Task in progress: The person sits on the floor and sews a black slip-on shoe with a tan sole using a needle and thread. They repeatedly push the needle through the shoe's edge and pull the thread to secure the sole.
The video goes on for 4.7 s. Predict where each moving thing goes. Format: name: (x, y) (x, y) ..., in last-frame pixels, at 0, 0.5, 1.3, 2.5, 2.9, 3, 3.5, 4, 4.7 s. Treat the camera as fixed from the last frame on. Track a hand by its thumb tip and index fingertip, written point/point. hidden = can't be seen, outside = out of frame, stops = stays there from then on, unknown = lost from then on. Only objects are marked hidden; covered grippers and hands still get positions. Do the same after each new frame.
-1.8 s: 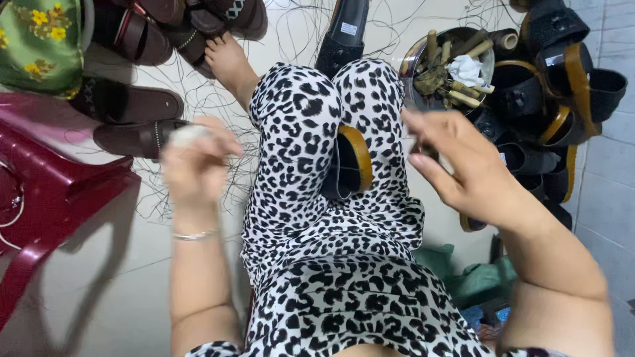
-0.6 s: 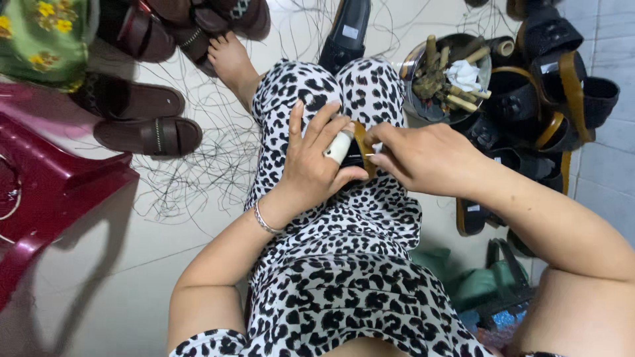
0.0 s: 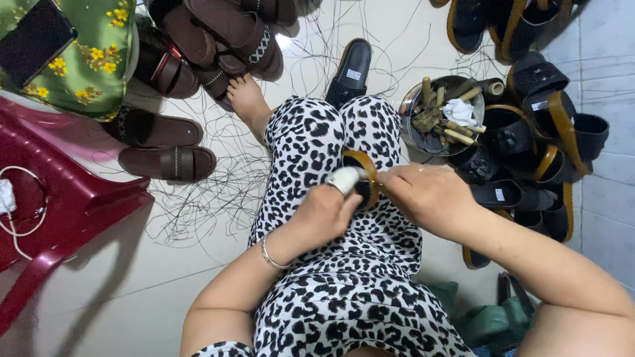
sewing awl needle: (382, 182) (404, 184) (574, 96) hidden hidden hidden hidden (395, 205) (397, 199)
black sewing thread: hidden (387, 184) (443, 154) (305, 164) (256, 168) (235, 167) (308, 187) (374, 205) hidden
left hand: (355, 187)/(352, 184) (356, 181)/(355, 146) (325, 219)/(313, 232) (353, 188)/(352, 170) (215, 156)/(238, 168) (191, 159)/(214, 171) (232, 159)/(208, 145) (384, 222)/(373, 166) (387, 209)/(376, 162)
right hand: (387, 187)/(380, 176) (402, 184)/(400, 195) (556, 87)/(558, 77) (361, 199)/(364, 176) (370, 174)/(360, 153) (385, 174)/(375, 158) (430, 187)/(456, 151) (417, 220)/(400, 204) (420, 209)/(398, 194)

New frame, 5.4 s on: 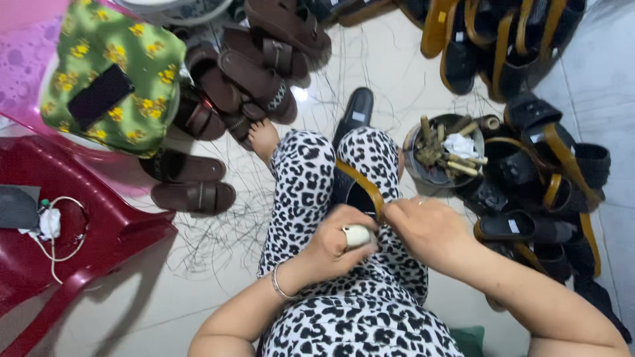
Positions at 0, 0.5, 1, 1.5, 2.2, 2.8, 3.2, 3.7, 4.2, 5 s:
sewing awl needle: (385, 218) (400, 219) (415, 220) (372, 233) (382, 243) (392, 252) (429, 196) (384, 232) (456, 212) (388, 216)
black sewing thread: hidden hidden (397, 214) (361, 229) (372, 237) (381, 244) (386, 221) (337, 215) (290, 209) hidden
left hand: (378, 247)/(377, 228) (378, 227)/(364, 238) (376, 221)/(374, 192) (366, 241)/(370, 219) (296, 200)/(292, 182) (371, 252)/(365, 204) (367, 216)/(336, 230) (377, 231)/(374, 211) (230, 182)/(238, 186) (378, 230)/(362, 183)
right hand: (393, 220)/(394, 217) (403, 224)/(387, 211) (413, 222)/(407, 232) (375, 239)/(368, 226) (549, 183)/(563, 168) (393, 245)/(388, 251) (424, 185)/(415, 215) (380, 255)/(367, 254) (454, 197)/(463, 166) (411, 230)/(387, 211)

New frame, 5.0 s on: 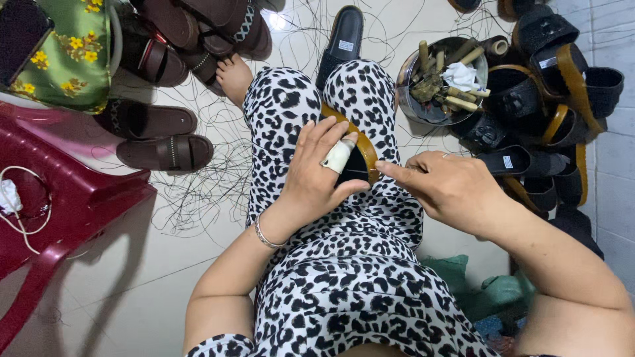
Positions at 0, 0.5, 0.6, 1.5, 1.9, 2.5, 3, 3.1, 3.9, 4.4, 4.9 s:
sewing awl needle: (383, 170) (407, 171) (408, 172) (378, 176) (391, 181) (411, 190) (536, 104) (573, 78) (430, 180) (391, 157) (387, 161)
black sewing thread: hidden hidden hidden hidden hidden (387, 185) (363, 170) (358, 169) (330, 164) (339, 170) (345, 174)
left hand: (372, 186)/(352, 134) (381, 179)/(359, 136) (380, 180)/(359, 135) (376, 217)/(382, 196) (364, 187)/(358, 184) (339, 166)/(347, 150) (334, 183)/(340, 160) (326, 194)/(323, 191) (169, 128)/(199, 128) (366, 170)/(362, 145) (175, 154)/(159, 156)
right hand: (408, 183)/(381, 165) (432, 187)/(388, 162) (432, 186)/(387, 161) (390, 171)/(390, 170) (413, 179)/(388, 171) (398, 189)/(410, 212) (415, 134)/(408, 135) (557, 64)/(544, 71) (414, 175)/(393, 195) (375, 174)/(363, 181) (416, 177)/(387, 153)

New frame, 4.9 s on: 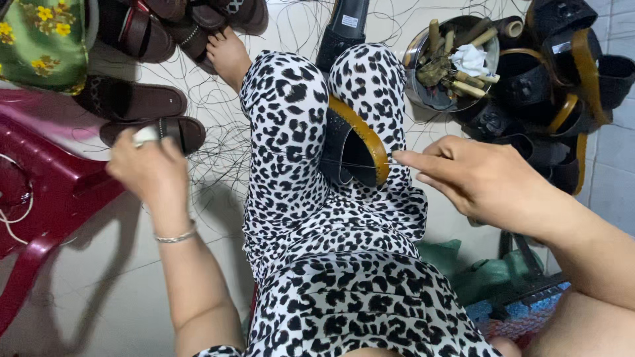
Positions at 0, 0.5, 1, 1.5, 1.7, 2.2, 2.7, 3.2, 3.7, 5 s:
black slip-on sandal with tan sole: (354, 144) (364, 140) (361, 135) (358, 141) (360, 140) (364, 144) (353, 144) (353, 144) (353, 144) (347, 107)
sewing awl needle: (399, 162) (401, 164) (397, 162) (392, 160) (391, 161) (426, 170) (380, 183) (430, 124) (438, 143) hidden
black sewing thread: (347, 165) hidden hidden hidden hidden (405, 168) (361, 178) (377, 152) (327, 161) hidden
left hand: (167, 141)/(149, 143) (389, 184)/(366, 133) (386, 180)/(362, 125) (360, 176)/(366, 163) (372, 185)/(381, 157) (373, 171)/(368, 154) (356, 190)/(374, 171) (323, 184)/(342, 177) (192, 113)/(231, 119) (371, 205)/(364, 172)
right hand: (428, 180)/(400, 154) (460, 173)/(400, 158) (404, 165)/(402, 153) (398, 170)/(391, 147) (415, 172)/(395, 156) (423, 164)/(433, 190) (380, 182)/(378, 184) (419, 119)/(417, 102) (420, 139)/(407, 173) (381, 147)/(382, 137)

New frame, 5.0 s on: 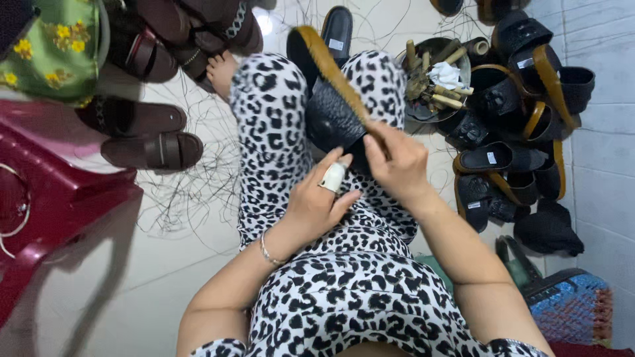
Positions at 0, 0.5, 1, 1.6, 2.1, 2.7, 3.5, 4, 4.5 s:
sewing awl needle: hidden (429, 155) (377, 169) (377, 166) (370, 169) (377, 168) (411, 180) (407, 176) (403, 172)
black sewing thread: hidden hidden hidden hidden hidden hidden (378, 175) (362, 170) (372, 169)
left hand: (358, 189)/(349, 158) (271, 153)/(248, 139) (371, 181)/(356, 129) (370, 178)/(358, 131) (355, 176)/(350, 182) (365, 184)/(361, 179) (354, 160)/(355, 146) (348, 172)/(353, 159) (336, 160)/(356, 165)
right hand: (365, 137)/(364, 128) (424, 157)/(422, 125) (401, 181)/(384, 166) (386, 172)/(380, 158) (377, 171)/(383, 166) (386, 175)/(376, 161) (393, 180)/(403, 203) (378, 170)/(374, 178) (380, 166)/(374, 145)

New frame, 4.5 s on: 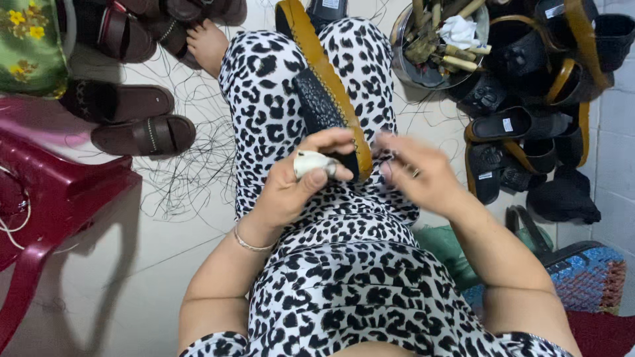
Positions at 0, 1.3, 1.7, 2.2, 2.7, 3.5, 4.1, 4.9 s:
sewing awl needle: (407, 171) (387, 167) (376, 166) (375, 168) (375, 169) (437, 166) (359, 188) (409, 183)
black sewing thread: (369, 173) (281, 163) hidden hidden hidden (392, 169) (346, 182) (243, 164)
left hand: (324, 172)/(349, 172) (165, 138)/(159, 147) (364, 183)/(338, 130) (370, 177)/(351, 124) (363, 207)/(363, 183) (336, 164)/(340, 141) (346, 191)/(346, 160) (201, 142)/(235, 124)
right hand: (381, 163)/(374, 139) (404, 178)/(386, 152) (406, 179)/(385, 165) (396, 177)/(387, 161) (393, 171)/(390, 167) (428, 177)/(412, 147) (356, 191)/(348, 182) (391, 186)/(383, 189)

